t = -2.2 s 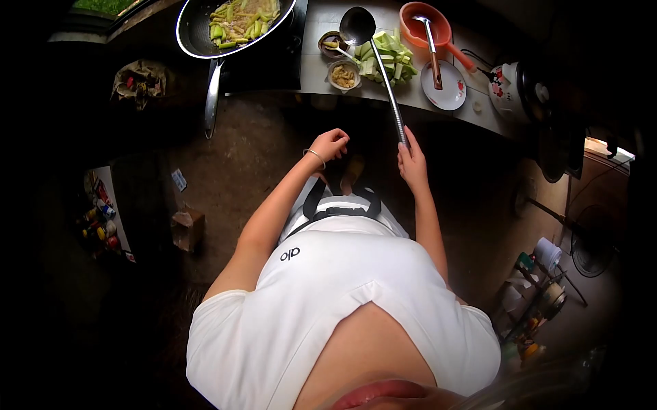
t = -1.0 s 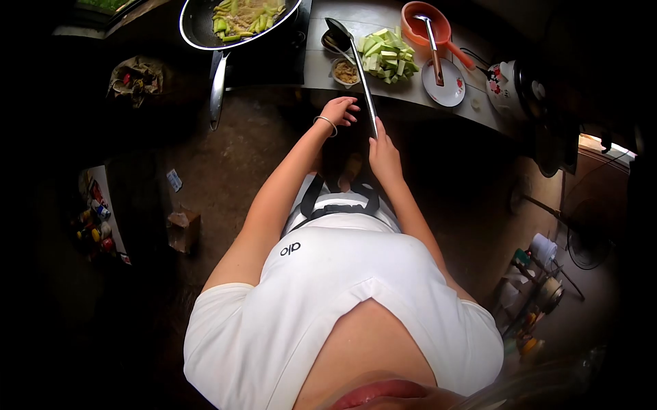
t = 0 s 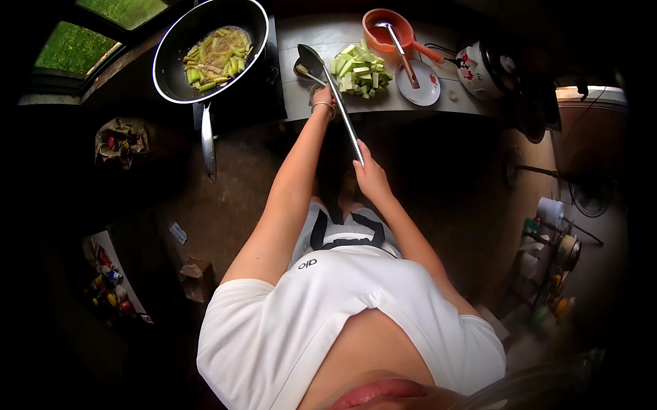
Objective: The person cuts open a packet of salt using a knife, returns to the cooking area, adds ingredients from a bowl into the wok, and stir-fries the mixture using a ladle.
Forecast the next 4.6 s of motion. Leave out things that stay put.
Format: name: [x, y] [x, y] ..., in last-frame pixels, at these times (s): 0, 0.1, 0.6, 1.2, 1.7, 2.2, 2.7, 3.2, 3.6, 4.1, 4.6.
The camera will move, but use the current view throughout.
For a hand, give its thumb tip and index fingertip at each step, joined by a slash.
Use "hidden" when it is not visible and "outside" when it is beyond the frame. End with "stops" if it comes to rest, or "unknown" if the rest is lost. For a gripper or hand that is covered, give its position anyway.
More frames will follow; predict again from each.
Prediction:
long metal ladle: [337, 97] [337, 96] [340, 95] [338, 93] [340, 92] [350, 93] [365, 76] [246, 59] [226, 21] [248, 39] [212, 17]
small white spoon: [312, 77] [313, 77] [315, 83] [310, 79] [306, 75] [307, 80] [303, 79] [296, 78] stops
left hand: [328, 79]/[331, 88] [328, 80]/[331, 88] [319, 93]/[321, 101] [313, 90]/[310, 96] [311, 87]/[308, 93] [308, 86]/[305, 94] [313, 98]/[301, 95] [228, 175]/[235, 169] [199, 166]/[211, 154] [210, 165]/[212, 155] [207, 167]/[209, 156]
right hand: [355, 159]/[361, 137] [356, 159]/[362, 137] [359, 158]/[364, 136] [360, 158]/[364, 136] [364, 159]/[368, 137] [377, 161]/[379, 143] [422, 151]/[412, 128] [324, 65]/[303, 48] [292, 35]/[269, 21] [342, 13]/[307, 2] [287, 13]/[260, 5]

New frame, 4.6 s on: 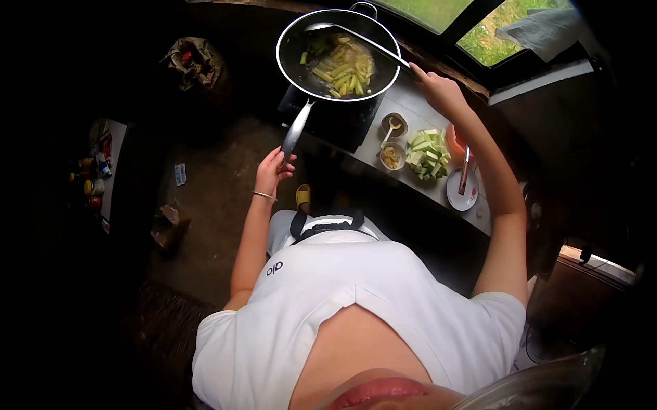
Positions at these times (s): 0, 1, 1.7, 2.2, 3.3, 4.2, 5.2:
long metal ladle: [370, 41] [383, 61] [384, 42] [418, 79] [393, 51] [399, 55] [399, 42]
right hand: [421, 85]/[409, 64] [445, 109]/[435, 88] [432, 87]/[420, 66] [479, 100]/[461, 81] [442, 87]/[433, 68] [446, 85]/[434, 66] [461, 61]/[447, 43]

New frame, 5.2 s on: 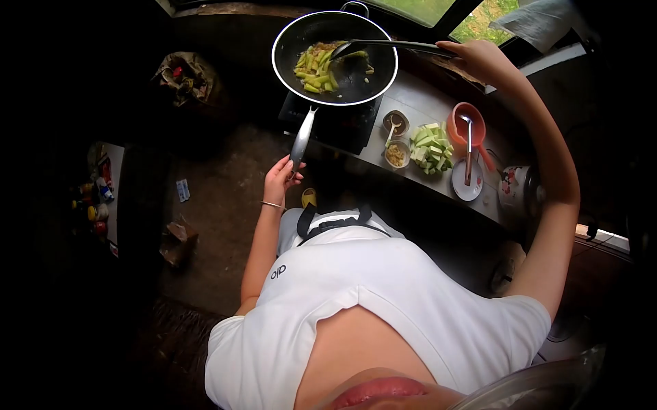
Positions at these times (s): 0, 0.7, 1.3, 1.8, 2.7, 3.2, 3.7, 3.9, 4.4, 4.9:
long metal ladle: [394, 44] [403, 83] [391, 77] [385, 54] [396, 77] [397, 85] [383, 62] [360, 46] [370, 72] [382, 83]
right hand: [456, 59]/[441, 41] [471, 104]/[457, 84] [454, 112]/[443, 92] [437, 88]/[429, 69] [442, 116]/[437, 95] [456, 133]/[451, 113] [436, 99]/[429, 81] [427, 77]/[409, 59] [453, 97]/[420, 75] [467, 103]/[436, 87]

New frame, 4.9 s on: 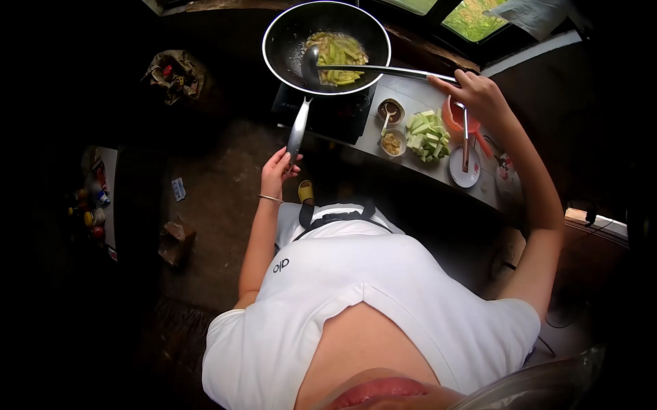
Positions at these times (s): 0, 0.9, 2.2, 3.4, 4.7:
long metal ladle: [377, 69] [406, 42] [426, 65] [354, 75] [157, 163]
right hand: [464, 87]/[432, 71] [456, 80]/[449, 61] [475, 120]/[469, 108] [439, 161]/[432, 139] [230, 184]/[242, 194]

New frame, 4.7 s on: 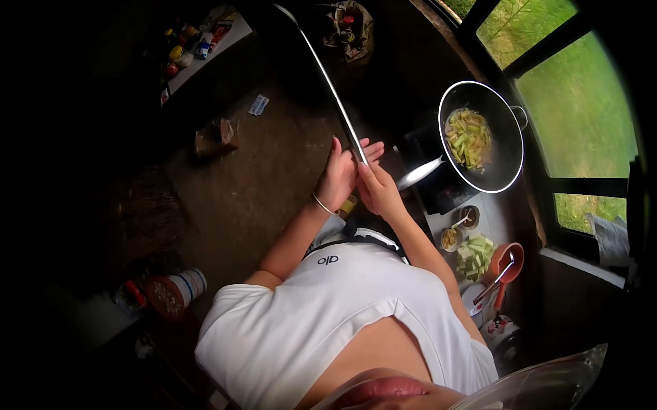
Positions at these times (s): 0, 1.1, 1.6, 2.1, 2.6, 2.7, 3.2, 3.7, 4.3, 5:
long metal ladle: [328, 82] [324, 82] [505, 158] [499, 187] [512, 193] [521, 210] [523, 168] [511, 212] [508, 170] [522, 166]
left hand: [326, 131]/[368, 136] [324, 138]/[362, 140] [400, 171]/[398, 166] [409, 177]/[403, 182] stops
right hand: [365, 159]/[362, 175] [365, 166]/[366, 180] [502, 255]/[493, 258] [503, 243]/[502, 235] [524, 264]/[529, 249] [534, 276]/[538, 261] [523, 213]/[526, 201] [532, 265]/[533, 247] [513, 228]/[515, 215] [533, 213]/[535, 201]

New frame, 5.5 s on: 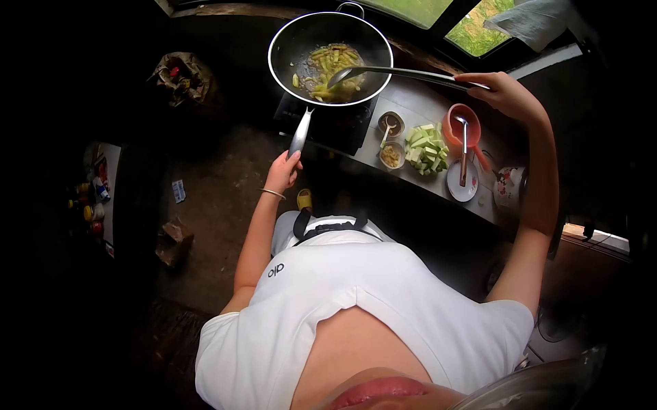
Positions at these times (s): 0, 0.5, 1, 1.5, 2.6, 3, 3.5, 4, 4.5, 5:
long metal ladle: [398, 72] [389, 45] [392, 86] [367, 66] [406, 92] [379, 47] [416, 86] [375, 63] [370, 74] [383, 85]
right hand: [474, 90]/[461, 78] [425, 74]/[420, 59] [443, 100]/[433, 87] [423, 98]/[417, 84] [460, 110]/[447, 97] [413, 72]/[408, 57] [465, 104]/[453, 90] [420, 97]/[415, 84] [428, 103]/[422, 89] [441, 118]/[432, 102]

